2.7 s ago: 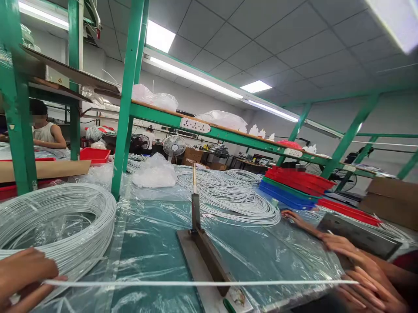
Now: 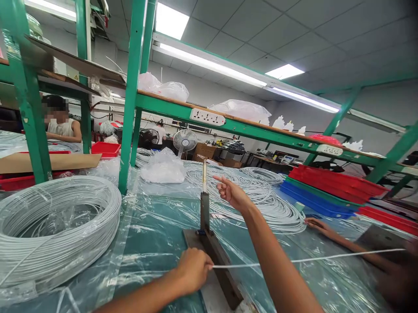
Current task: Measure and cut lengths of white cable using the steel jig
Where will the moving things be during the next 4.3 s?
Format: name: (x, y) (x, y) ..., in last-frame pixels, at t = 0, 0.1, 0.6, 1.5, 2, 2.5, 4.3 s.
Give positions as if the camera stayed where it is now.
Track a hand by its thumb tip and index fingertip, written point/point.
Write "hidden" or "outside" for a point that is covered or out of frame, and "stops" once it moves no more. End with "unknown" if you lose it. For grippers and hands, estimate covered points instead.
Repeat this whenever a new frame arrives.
steel cutter lever with brass-coloured handle: (204, 181) (204, 181) (213, 179) (282, 291) (277, 298) hidden (202, 183)
white cable: (225, 266) (221, 265) (225, 258) (217, 259) (217, 260) (214, 257) (184, 233)
left hand: (209, 268)/(216, 269) (207, 267)/(214, 267) (220, 257)/(206, 259) (213, 257)/(210, 262) (214, 258)/(210, 262) (213, 253)/(206, 260) (186, 228)/(187, 242)
right hand: (222, 180)/(214, 180) (216, 174)/(210, 177) (219, 169)/(211, 177) (278, 288)/(266, 272) (271, 312)/outside unknown

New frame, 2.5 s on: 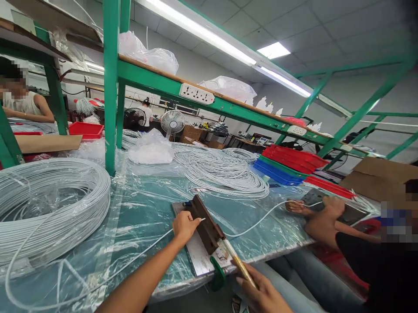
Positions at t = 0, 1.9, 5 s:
white cable: (198, 221) (174, 204) (170, 230)
left hand: (197, 218)/(192, 224) (176, 199)/(177, 210) (164, 235)/(167, 220)

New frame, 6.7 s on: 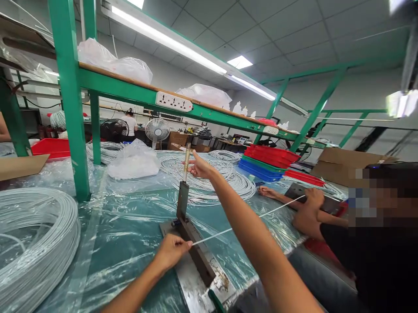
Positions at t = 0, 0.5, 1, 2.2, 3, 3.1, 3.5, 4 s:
steel cutter lever with brass-coloured handle: (186, 167) (215, 178) (239, 223) hidden (180, 165) (178, 166) (175, 171) (175, 171)
white cable: (193, 243) (191, 244) (192, 244) (191, 241) (171, 267) (171, 264) (156, 247) (172, 260)
left hand: (186, 243)/(189, 251) (188, 241)/(183, 253) (189, 244)/(183, 251) (192, 238)/(181, 248) (167, 268)/(163, 284) (166, 266)/(162, 284) (153, 253)/(158, 269) (166, 239)/(182, 244)
right hand: (196, 150)/(183, 164) (224, 163)/(207, 179) (237, 216)/(228, 214) unknown

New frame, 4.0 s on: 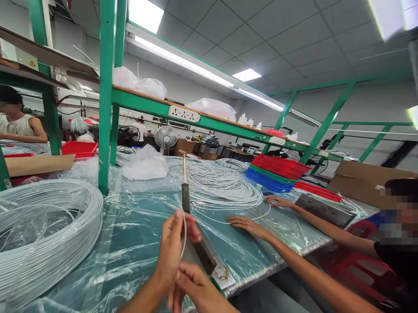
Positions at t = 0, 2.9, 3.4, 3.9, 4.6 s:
white cable: (184, 230) (143, 263) (188, 243) (197, 245) (200, 236)
right hand: (176, 267)/(166, 282) (136, 257)/(118, 268) unknown

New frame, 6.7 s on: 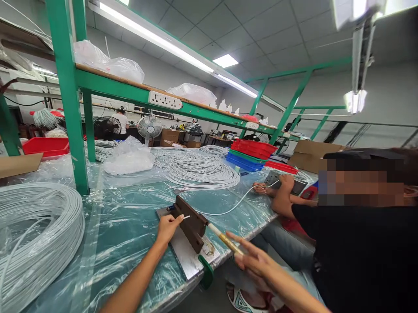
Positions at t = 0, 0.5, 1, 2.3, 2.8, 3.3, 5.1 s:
steel cutter lever with brass-coloured handle: (226, 241) (193, 161) (170, 157) (170, 163) stops
white cable: (184, 217) (171, 224) (174, 223) (189, 236) (183, 227) (172, 206) (167, 236)
left hand: (186, 213)/(176, 226) (170, 223)/(175, 234) (171, 222)/(177, 234) (132, 261)/(140, 252) (110, 240)/(129, 236) (96, 222)/(113, 212) (168, 256)/(164, 230)
right hand: (234, 252)/(226, 236) (195, 149)/(191, 152) (163, 150)/(163, 152) (243, 201)/(245, 211) (243, 202)/(247, 210) (248, 204)/(245, 207) unknown

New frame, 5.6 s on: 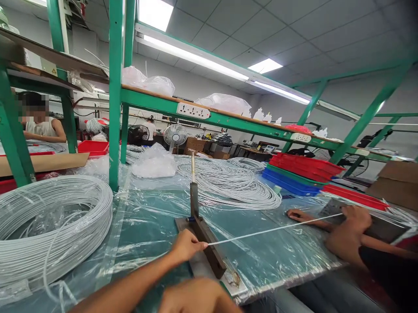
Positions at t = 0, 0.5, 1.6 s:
steel cutter lever with brass-coloured handle: (193, 171) (193, 169) (253, 235)
right hand: (168, 205)/(164, 212) (197, 160)/(194, 168) (251, 230)/(244, 225)

